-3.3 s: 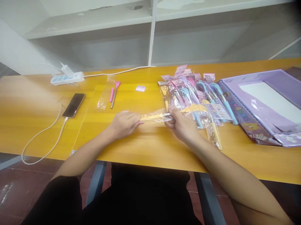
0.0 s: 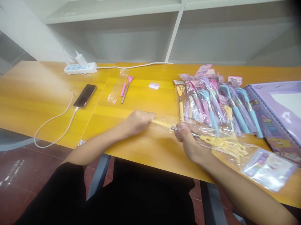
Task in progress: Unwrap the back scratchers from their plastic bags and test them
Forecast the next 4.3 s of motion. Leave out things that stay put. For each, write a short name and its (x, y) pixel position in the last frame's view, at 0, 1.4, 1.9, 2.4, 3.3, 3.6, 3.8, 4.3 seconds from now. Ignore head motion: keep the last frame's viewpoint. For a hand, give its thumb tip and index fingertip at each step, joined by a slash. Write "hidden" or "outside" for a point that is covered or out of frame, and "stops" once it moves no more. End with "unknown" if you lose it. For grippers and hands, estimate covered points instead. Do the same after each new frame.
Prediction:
yellow back scratcher with metal shaft: (193, 134) (191, 130) (187, 123) (182, 112) (185, 121) (179, 123) (183, 125) (190, 127)
yellow handle grip: (160, 123) (162, 124) (162, 120) (158, 112) (161, 121) (159, 125) stops
clear plastic bag: (221, 147) (211, 135) (206, 126) (193, 112) (218, 123) (214, 124) (225, 130) (239, 134)
small purple label card: (269, 169) (255, 147) (246, 135) (235, 119) (277, 126) (263, 125) (281, 137) outside
left hand: (149, 116)/(148, 123) (153, 126)/(159, 122) (152, 123)/(152, 119) (147, 115)/(146, 114) (152, 124)/(152, 120) (155, 129)/(149, 127) (155, 128)/(147, 128) (157, 129)/(147, 128)
right hand: (182, 120)/(189, 137) (178, 120)/(179, 134) (183, 114)/(180, 127) unknown

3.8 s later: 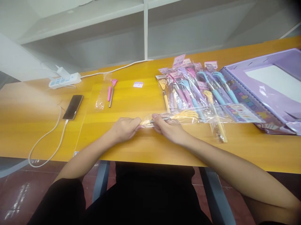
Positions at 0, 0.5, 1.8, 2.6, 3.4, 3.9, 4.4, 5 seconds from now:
yellow back scratcher with metal shaft: (166, 119) (171, 119) (220, 98) hidden (164, 115) (154, 120) (115, 123) (116, 90)
yellow handle grip: (143, 122) (142, 124) (97, 124) (107, 91) stops
clear plastic bag: (200, 116) (210, 118) (250, 104) hidden (181, 108) (173, 111) (182, 96) (167, 101)
small purple label card: (242, 113) (259, 117) hidden hidden (229, 96) (211, 94) (232, 81) (215, 84)
left hand: (142, 127)/(136, 127) (143, 127)/(134, 128) (97, 126)/(94, 131) (106, 94)/(105, 93) (131, 119)/(130, 119) (127, 134)/(127, 136) (95, 140)/(99, 140) (109, 100)/(106, 105)
right hand: (149, 115)/(160, 128) (154, 112)/(164, 128) (187, 92)/(195, 114) unknown

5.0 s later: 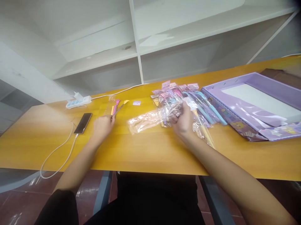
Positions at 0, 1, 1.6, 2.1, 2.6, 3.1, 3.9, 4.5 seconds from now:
clear plastic bag: (159, 116) (154, 158) (162, 156) (163, 158) (159, 159) (152, 161) (160, 166) (163, 168)
small purple label card: (191, 103) (144, 128) (144, 130) (143, 133) (140, 134) (139, 135) (132, 122) (138, 102)
left hand: (114, 117)/(111, 121) (141, 136)/(144, 130) (141, 136)/(143, 131) (141, 139)/(141, 138) (135, 127)/(135, 130) (134, 129)/(139, 130) (131, 118)/(131, 121) (136, 102)/(139, 102)
right hand: (183, 99)/(180, 108) (142, 134)/(138, 133) (145, 133)/(142, 133) (143, 135)/(141, 137) (142, 138)/(140, 139) (142, 140)/(139, 140) (142, 141)/(147, 144) (143, 143)/(148, 145)

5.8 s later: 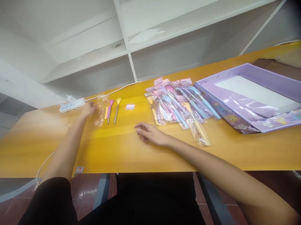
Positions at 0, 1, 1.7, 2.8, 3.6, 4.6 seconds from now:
yellow back scratcher with metal shaft: (196, 123) (196, 123) (209, 137) (128, 116) (119, 123) (123, 124)
clear plastic bag with pink label: (195, 121) (195, 121) (209, 137) (123, 114) (115, 123) (121, 123)
left hand: (98, 106)/(96, 105) (159, 112)/(159, 103) (202, 133)/(212, 134) (124, 132)/(123, 131) (127, 122)/(130, 125) (130, 122)/(131, 127)
right hand: (136, 130)/(135, 129) (141, 140)/(142, 142) (145, 158)/(148, 158) (140, 124)/(143, 121) (139, 129)/(139, 128) (144, 134)/(142, 136)

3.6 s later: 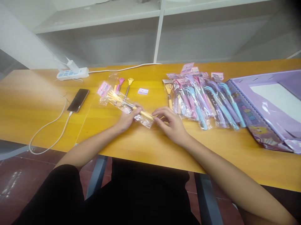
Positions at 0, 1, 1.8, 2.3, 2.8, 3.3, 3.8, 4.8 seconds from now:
yellow back scratcher with metal shaft: (131, 106) (134, 108) (132, 105) (134, 107) (136, 107) (135, 105) (135, 109) (138, 109)
clear plastic bag with pink label: (126, 104) (132, 106) (127, 105) (129, 107) (132, 108) (128, 105) (124, 104) (133, 107)
left hand: (142, 107)/(142, 112) (145, 108)/(142, 113) (135, 99)/(140, 106) (134, 98)/(140, 111) (136, 100)/(142, 115) (131, 96)/(134, 105) (138, 102)/(135, 112) (135, 98)/(135, 100)
right hand: (155, 118)/(153, 117) (157, 125)/(156, 127) (155, 118)/(156, 116) (157, 116)/(159, 114) (159, 112)/(161, 111) (158, 115)/(161, 112) (153, 124)/(158, 122) (150, 125)/(156, 131)

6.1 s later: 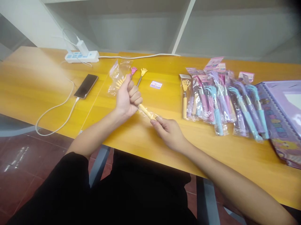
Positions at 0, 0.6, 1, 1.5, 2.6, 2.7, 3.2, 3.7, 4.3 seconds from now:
yellow back scratcher with metal shaft: (137, 104) (132, 100) (134, 97) (131, 100) (128, 100) (128, 100) (133, 101) (152, 87) (142, 88)
clear plastic bag with pink label: (129, 92) (102, 72) (119, 78) (115, 77) (105, 74) (102, 72) (111, 75) (138, 63) (127, 53)
left hand: (122, 66)/(132, 88) (101, 64)/(105, 79) (122, 71)/(128, 89) (123, 77)/(126, 95) (106, 64)/(110, 83) (102, 63)/(107, 82) (111, 61)/(117, 80) (147, 123)/(139, 127) (151, 94)/(151, 100)
right hand: (151, 120)/(161, 130) (154, 125)/(162, 135) (153, 122)/(159, 132) (148, 127)/(157, 135) (149, 127)/(157, 138) (149, 128)/(157, 139) (153, 128)/(155, 137) (165, 118)/(161, 126) (157, 120)/(151, 121)

